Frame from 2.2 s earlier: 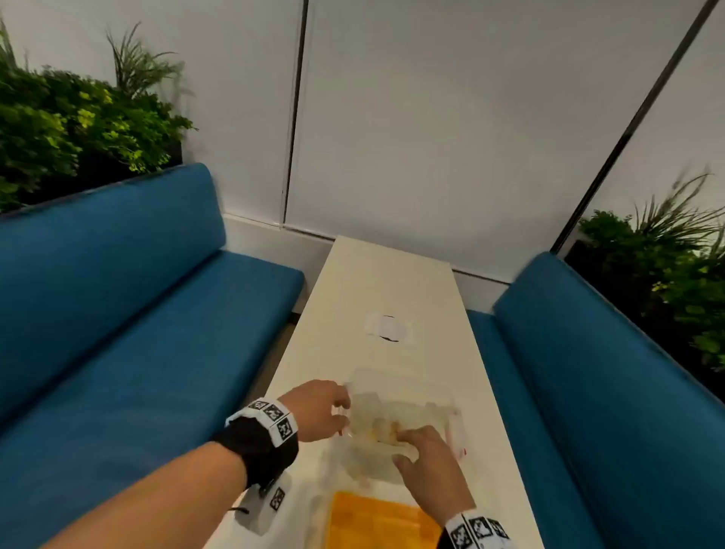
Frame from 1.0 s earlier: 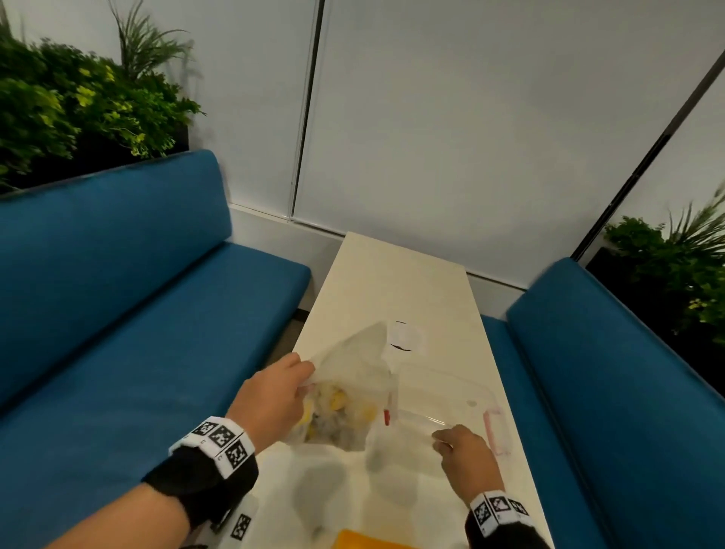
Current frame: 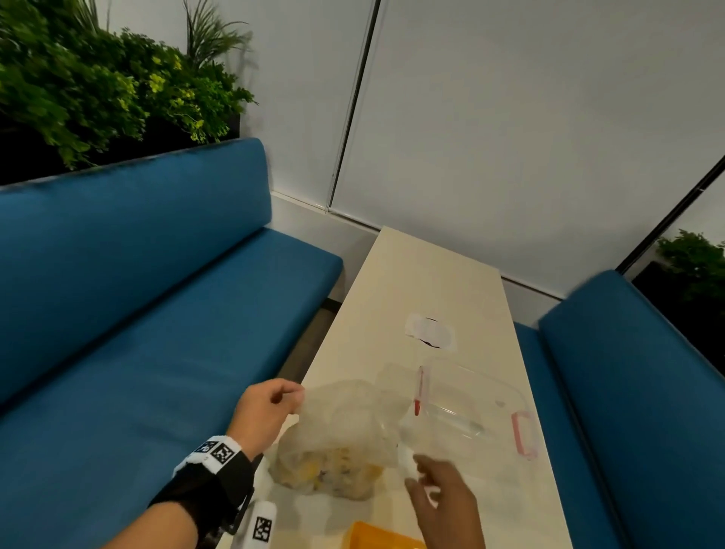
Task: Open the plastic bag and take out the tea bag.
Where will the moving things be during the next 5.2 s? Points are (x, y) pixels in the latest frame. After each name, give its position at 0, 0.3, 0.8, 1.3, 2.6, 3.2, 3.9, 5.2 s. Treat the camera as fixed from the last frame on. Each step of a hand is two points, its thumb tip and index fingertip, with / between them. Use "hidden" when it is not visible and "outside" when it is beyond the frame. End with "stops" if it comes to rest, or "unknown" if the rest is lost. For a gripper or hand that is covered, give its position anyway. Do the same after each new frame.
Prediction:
translucent plastic bag: (338, 441) (340, 445) (342, 443) (352, 464) (342, 435) (334, 466) (317, 461) (333, 449)
left hand: (300, 394)/(304, 396) (309, 394)/(315, 396) (305, 367)/(307, 364) (395, 392)/(392, 392) (295, 392)/(293, 404) (306, 451)/(323, 451) (288, 400)/(312, 430) (333, 473)/(334, 404)
right hand: (407, 490)/(413, 462) (405, 409)/(412, 383) (426, 410)/(420, 409) (410, 413)/(404, 416) (390, 435)/(401, 438) (402, 473)/(391, 465) (353, 457)/(364, 455) (375, 465)/(368, 438)

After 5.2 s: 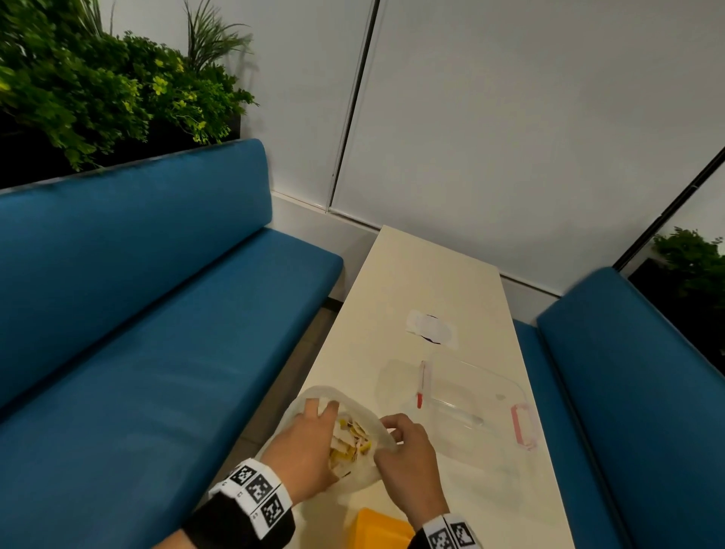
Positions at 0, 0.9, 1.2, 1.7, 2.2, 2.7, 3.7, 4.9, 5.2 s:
translucent plastic bag: (340, 439) (347, 436) (349, 438) (349, 438) (349, 437) (349, 437) (369, 434) (346, 456) (346, 456)
bunch of tea bags: hidden hidden hidden (369, 444) (365, 437) (365, 436) (344, 410) (331, 430) (334, 428)
left hand: (341, 463)/(340, 396) (359, 454)/(358, 439) (353, 447)/(360, 427) (361, 442)/(366, 428) (365, 452)/(386, 434) (387, 439)/(391, 432) (357, 384)/(361, 367) (353, 391)/(357, 401) (351, 399)/(361, 405)
right hand: (381, 455)/(374, 429) (393, 450)/(376, 428) (394, 448)/(378, 429) (400, 448)/(387, 431) (381, 436)/(380, 423) (375, 434)/(381, 417) (401, 416)/(407, 388) (343, 422)/(344, 414) (354, 428)/(345, 404)

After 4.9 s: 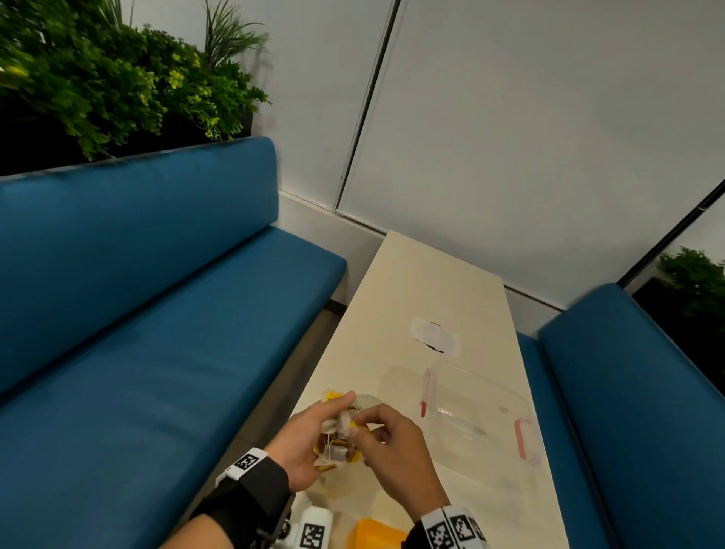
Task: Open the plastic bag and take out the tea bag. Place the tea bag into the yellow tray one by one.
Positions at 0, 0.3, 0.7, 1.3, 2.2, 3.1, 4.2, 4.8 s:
bunch of tea bags: (336, 436) (340, 433) (345, 432) (344, 438) (339, 451) outside outside outside
tea bag with yellow tag: hidden hidden (381, 417) (365, 425) (363, 397) outside (342, 545) hidden
left hand: (361, 397)/(364, 408) (358, 405)/(367, 412) (360, 399)/(369, 411) (357, 391)/(372, 419) (369, 450)/(368, 428) outside outside (332, 517)/(343, 530)
right hand: (350, 429)/(352, 420) (360, 435)/(353, 411) (384, 423)/(382, 418) (371, 426)/(370, 416) (371, 394)/(370, 392) (389, 545)/outside (347, 526)/(353, 526) outside/(339, 530)

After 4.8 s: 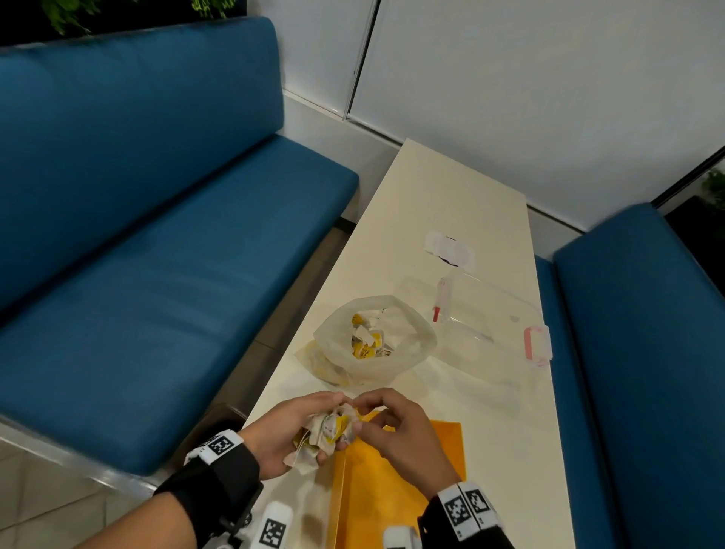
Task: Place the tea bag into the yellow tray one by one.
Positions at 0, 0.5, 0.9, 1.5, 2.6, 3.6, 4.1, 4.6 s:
bunch of tea bags: (321, 437) (323, 437) (323, 433) (326, 425) (321, 418) (317, 424) (307, 428) (307, 419)
tea bag with yellow tag: (342, 424) (349, 417) (365, 400) (369, 400) (356, 438) (356, 425) hidden hidden
left hand: (348, 397)/(358, 408) (346, 398)/(358, 410) (355, 405)/(362, 401) (358, 412)/(359, 395) (354, 429)/(339, 408) (345, 408)/(338, 406) (332, 397)/(343, 396) (337, 401)/(339, 385)
right hand: (355, 424)/(355, 407) (360, 411)/(358, 409) (377, 398)/(371, 385) (380, 395)/(380, 394) (368, 438)/(361, 433) (363, 431)/(366, 423) (333, 422)/(338, 398) (348, 411)/(350, 394)

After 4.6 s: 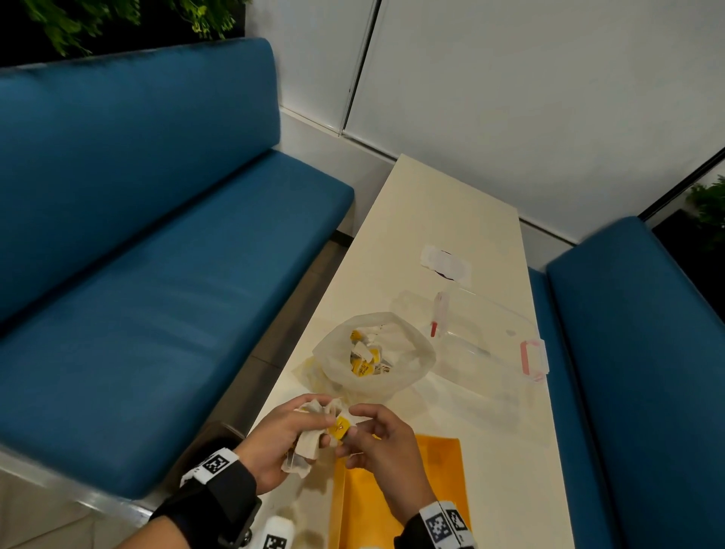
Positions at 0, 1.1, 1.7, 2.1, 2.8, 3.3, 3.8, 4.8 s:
bunch of tea bags: (307, 439) (307, 428) (319, 442) (324, 432) (318, 432) (319, 433) (310, 444) (310, 439)
tea bag with yellow tag: (342, 426) (364, 427) (369, 425) (370, 419) (358, 471) (354, 450) (356, 457) (353, 457)
left hand: (337, 420)/(339, 403) (336, 389)/(332, 391) (350, 411)/(364, 406) (361, 421)/(355, 421) (357, 446)/(335, 444) (352, 448)/(340, 446) (326, 402)/(344, 415) (330, 402)/(346, 407)
right hand: (348, 430)/(350, 413) (364, 425)/(369, 423) (383, 417)/(389, 419) (376, 421)/(380, 415) (362, 473)/(364, 471) (358, 451)/(358, 455) (370, 447)/(369, 446) (362, 421)/(364, 420)

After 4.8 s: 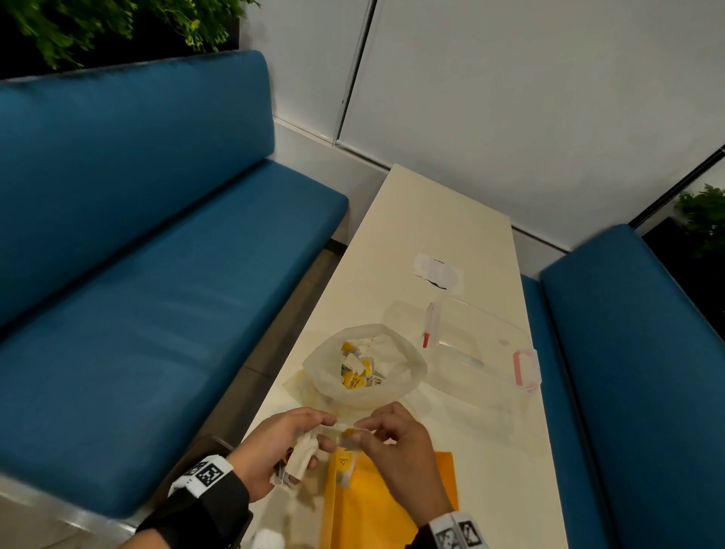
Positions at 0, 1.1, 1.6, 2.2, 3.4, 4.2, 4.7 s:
tea bag with yellow tag: (349, 437) (363, 476) (346, 479) (341, 470) (341, 495) stops
tea bag with yellow tag: hidden hidden hidden hidden (315, 444) (349, 426) (367, 461)
left hand: (319, 417)/(336, 422) (335, 435)/(326, 442) (344, 466)/(330, 464) (339, 455)/(331, 465) (316, 408)/(322, 410) (350, 436)/(346, 438) (341, 444)/(328, 452)
right hand: (352, 436)/(353, 436) (370, 468)/(372, 466) (346, 482)/(350, 479) (346, 476)/(352, 473) (322, 449)/(326, 448) (355, 427)/(359, 427) (377, 457)/(381, 461)

